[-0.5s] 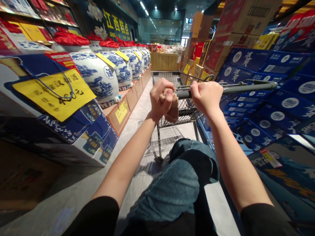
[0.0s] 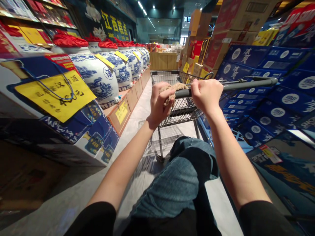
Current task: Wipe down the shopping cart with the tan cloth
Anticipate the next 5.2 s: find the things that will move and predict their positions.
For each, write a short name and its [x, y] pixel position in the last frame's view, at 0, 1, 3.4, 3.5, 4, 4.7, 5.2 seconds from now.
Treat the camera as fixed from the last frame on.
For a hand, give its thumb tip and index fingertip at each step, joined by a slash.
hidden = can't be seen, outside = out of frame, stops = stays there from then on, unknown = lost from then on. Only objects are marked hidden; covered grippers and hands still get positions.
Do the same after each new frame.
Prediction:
tan cloth: [172, 93] [178, 99] [169, 93] [167, 88] [168, 93] [170, 97] [161, 99]
left hand: [173, 101]/[176, 94] [172, 96]/[174, 94] [152, 90]/[161, 86] [155, 94]/[162, 88] [159, 66]/[159, 86] [165, 73]/[163, 88] [149, 78]/[155, 87]
right hand: [192, 79]/[191, 90] [189, 77]/[189, 90] [190, 78]/[188, 90] [191, 78]/[188, 90] [188, 76]/[188, 88] [190, 75]/[188, 89] [189, 74]/[185, 87]

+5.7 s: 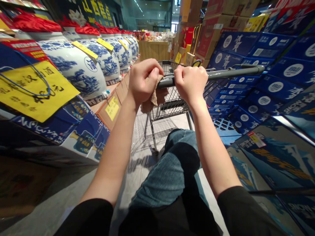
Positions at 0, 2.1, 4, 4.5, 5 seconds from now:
tan cloth: [155, 96] [153, 90] [135, 75] [146, 101] [144, 93]
left hand: [161, 66]/[165, 79] [146, 69]/[156, 81] [123, 59]/[134, 75] [139, 68]/[156, 79] [145, 56]/[159, 80]

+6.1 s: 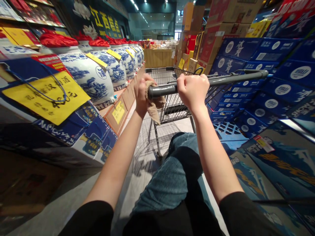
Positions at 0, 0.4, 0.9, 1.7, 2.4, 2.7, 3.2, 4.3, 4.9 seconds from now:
tan cloth: [155, 104] [143, 102] [161, 103] [159, 99] [150, 91] [151, 95] [157, 85] [149, 95] [167, 99]
left hand: [142, 74]/[155, 87] [147, 67]/[154, 84] [149, 79]/[163, 90] [166, 101]/[156, 88] [163, 97]/[153, 85] [162, 97]/[157, 89] [159, 84]/[153, 82] [160, 97]/[152, 86] [173, 89]/[166, 89]

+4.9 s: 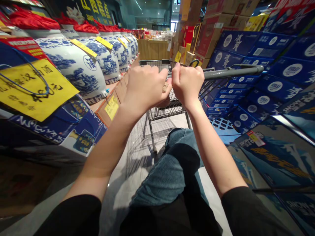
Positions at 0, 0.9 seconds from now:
tan cloth: [164, 94] [136, 92]
left hand: [170, 83]/[163, 83] [154, 79]/[136, 80]
right hand: [172, 62]/[170, 79] [195, 62]/[189, 75]

